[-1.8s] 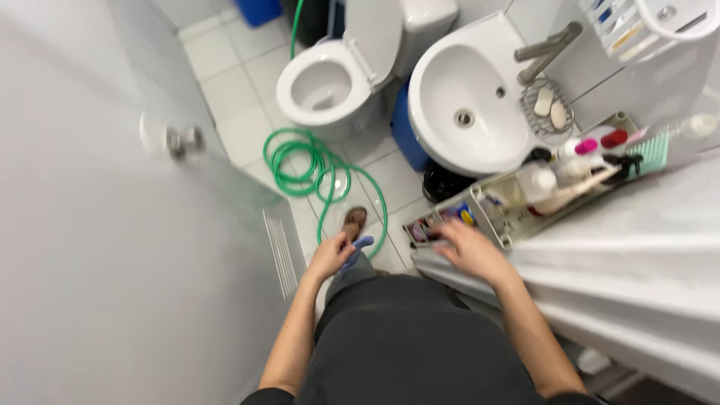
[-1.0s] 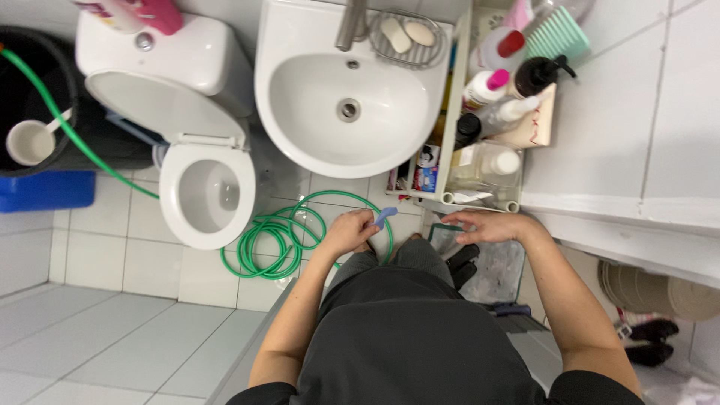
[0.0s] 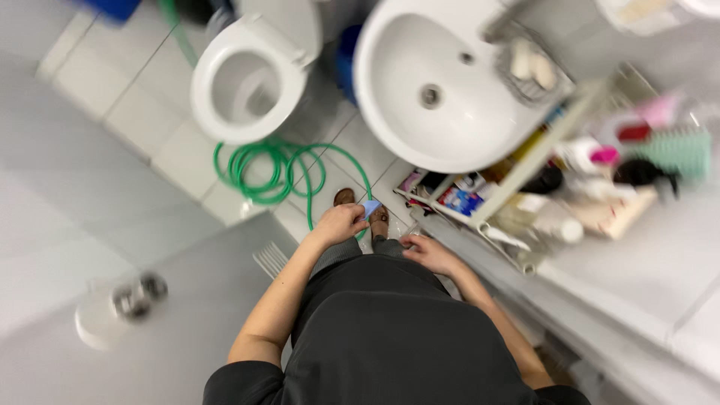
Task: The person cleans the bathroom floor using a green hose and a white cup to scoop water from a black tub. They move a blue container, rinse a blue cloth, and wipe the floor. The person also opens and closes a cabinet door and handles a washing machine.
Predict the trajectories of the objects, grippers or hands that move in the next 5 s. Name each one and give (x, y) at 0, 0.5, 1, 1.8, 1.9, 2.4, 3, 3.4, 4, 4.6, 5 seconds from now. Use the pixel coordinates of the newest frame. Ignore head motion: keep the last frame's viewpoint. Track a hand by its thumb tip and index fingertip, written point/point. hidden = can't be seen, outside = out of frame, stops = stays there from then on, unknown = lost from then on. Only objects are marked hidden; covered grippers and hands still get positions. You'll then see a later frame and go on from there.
light blue cloth: (370, 208) (295, 218) (221, 193) (156, 130) (138, 115) (76, 92) outside outside outside outside outside
green hose with orange connector: (276, 171) (276, 171) (276, 171) (276, 171) (276, 171) (276, 171) (276, 171) (276, 171) (276, 171) outside outside
left hand: (367, 225)/(357, 221) (302, 234)/(292, 236) (229, 208)/(220, 215) (156, 134)/(153, 144) (148, 126)/(146, 136) (70, 100)/(66, 106) outside outside outside outside outside
right hand: (404, 254)/(400, 242) (350, 219)/(347, 208) (284, 210)/(279, 199) (242, 139)/(241, 132) (242, 135)/(240, 127) (139, 106)/(148, 103) (88, 82)/(101, 78) outside outside outside outside

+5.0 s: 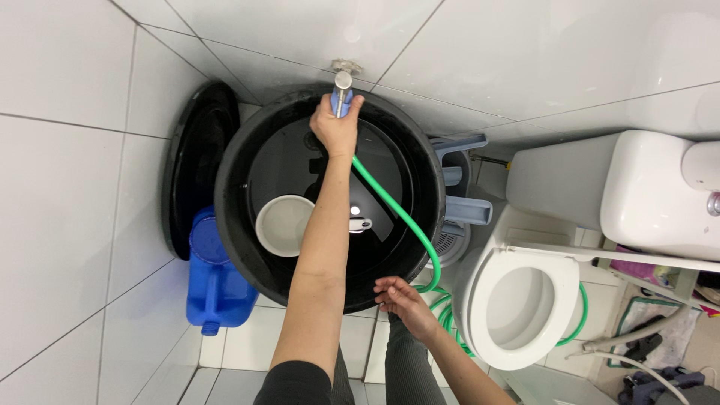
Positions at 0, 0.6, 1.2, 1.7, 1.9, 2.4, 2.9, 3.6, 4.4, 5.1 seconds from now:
light blue cloth: (341, 104) (347, 103) (344, 102) (338, 103) (339, 104) (340, 103) (346, 105) (385, 215) (386, 234) (376, 250)
green hose with orange connector: (405, 216) (396, 206) (394, 198) (400, 199) (401, 201) (395, 204) (382, 211) (356, 178) (372, 205) (385, 218)
left hand: (361, 97)/(342, 102) (360, 121)/(354, 93) (358, 103)/(347, 105) (354, 95)/(344, 98) (362, 95)/(338, 98) (355, 96)/(345, 105) (361, 120)/(351, 117) (384, 224)/(397, 206) (352, 91)/(343, 107) (369, 107)/(340, 102)
right hand: (390, 285)/(378, 285) (380, 298)/(370, 293) (371, 298)/(362, 294) (377, 300)/(367, 296) (381, 299)/(371, 296) (385, 300)/(375, 298) (384, 300)/(372, 294) (383, 221)/(377, 209) (390, 241)/(382, 238) (379, 257)/(371, 257)

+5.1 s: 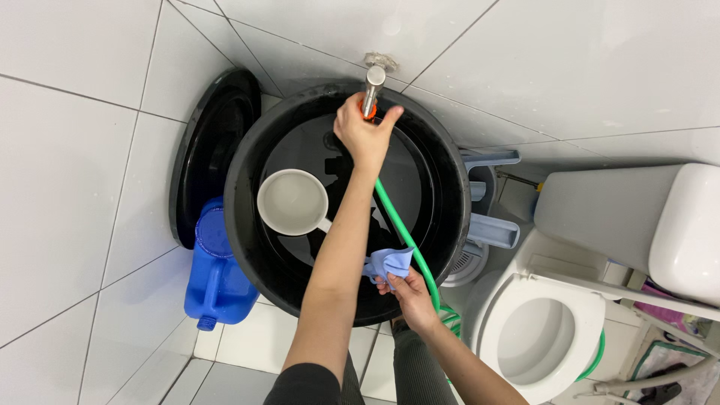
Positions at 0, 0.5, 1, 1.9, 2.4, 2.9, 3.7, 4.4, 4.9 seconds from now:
light blue cloth: (388, 264) (382, 270) (379, 277) (377, 282) (379, 280) (379, 280) (380, 283) (378, 267) (384, 265)
left hand: (398, 109)/(368, 101) (391, 109)/(371, 101) (392, 119)/(379, 112) (386, 98)/(369, 103) (384, 108)/(364, 99) (388, 121)/(371, 94) (391, 101)/(362, 100) stops
right hand: (391, 272)/(382, 271) (385, 278)/(376, 278) (381, 284)/(371, 287) (378, 291)/(368, 292) (377, 289)/(368, 290) (380, 288)/(369, 290) (380, 292)/(372, 295) (381, 274)/(372, 277) (378, 275)/(369, 274)

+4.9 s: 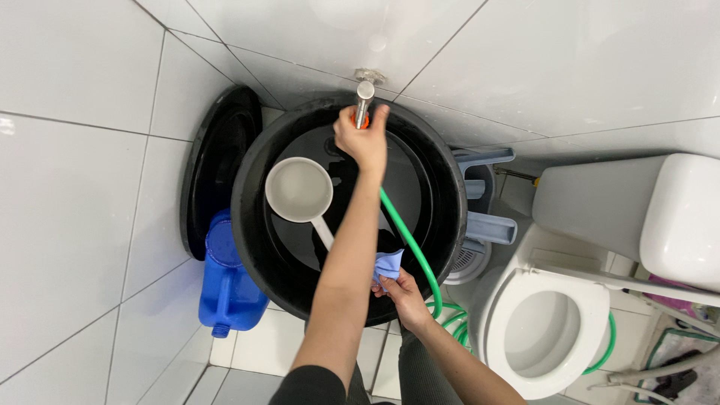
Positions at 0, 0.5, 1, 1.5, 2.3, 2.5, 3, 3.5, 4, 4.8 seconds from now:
light blue cloth: (387, 266) (379, 268) (382, 268) (380, 273) (382, 270) (386, 272) (430, 357) outside outside outside
green hose with orange connector: (406, 235) (403, 230) (397, 226) (398, 229) (371, 234) (364, 245) outside outside outside outside
left hand: (386, 109)/(360, 114) (387, 117)/(362, 112) (381, 136)/(370, 128) (385, 121)/(371, 120) (380, 149)/(367, 148) (382, 174)/(366, 173) (476, 338)/(466, 326) outside outside outside
right hand: (382, 275)/(373, 276) (377, 277)/(369, 277) (384, 275)/(376, 278) (381, 280)/(372, 283) (384, 282)/(376, 279) (388, 283)/(381, 279) (434, 369)/(434, 352) outside outside outside

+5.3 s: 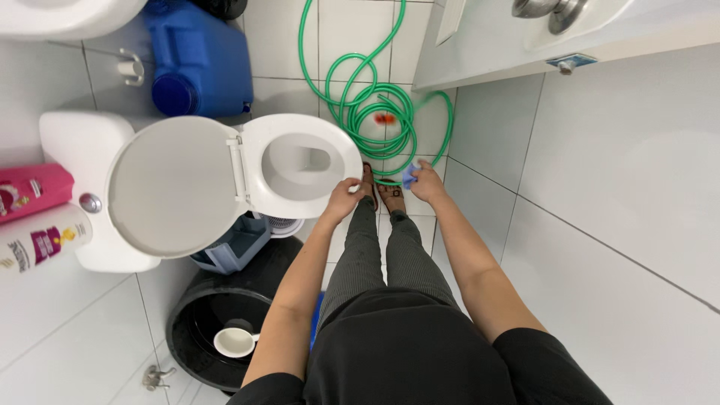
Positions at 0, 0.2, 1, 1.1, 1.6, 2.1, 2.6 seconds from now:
light blue cloth: (411, 175) (417, 192) (397, 154) (392, 143) (401, 79) outside outside
left hand: (363, 192)/(359, 181) (345, 195)/(343, 187) (357, 186)/(357, 176) (358, 173)/(357, 164) (384, 105)/(383, 85) outside outside
right hand: (412, 184)/(410, 174) (420, 197)/(419, 190) (401, 164)/(396, 156) (401, 153)/(393, 141) (455, 69)/(407, 63) (448, 42)/outside outside

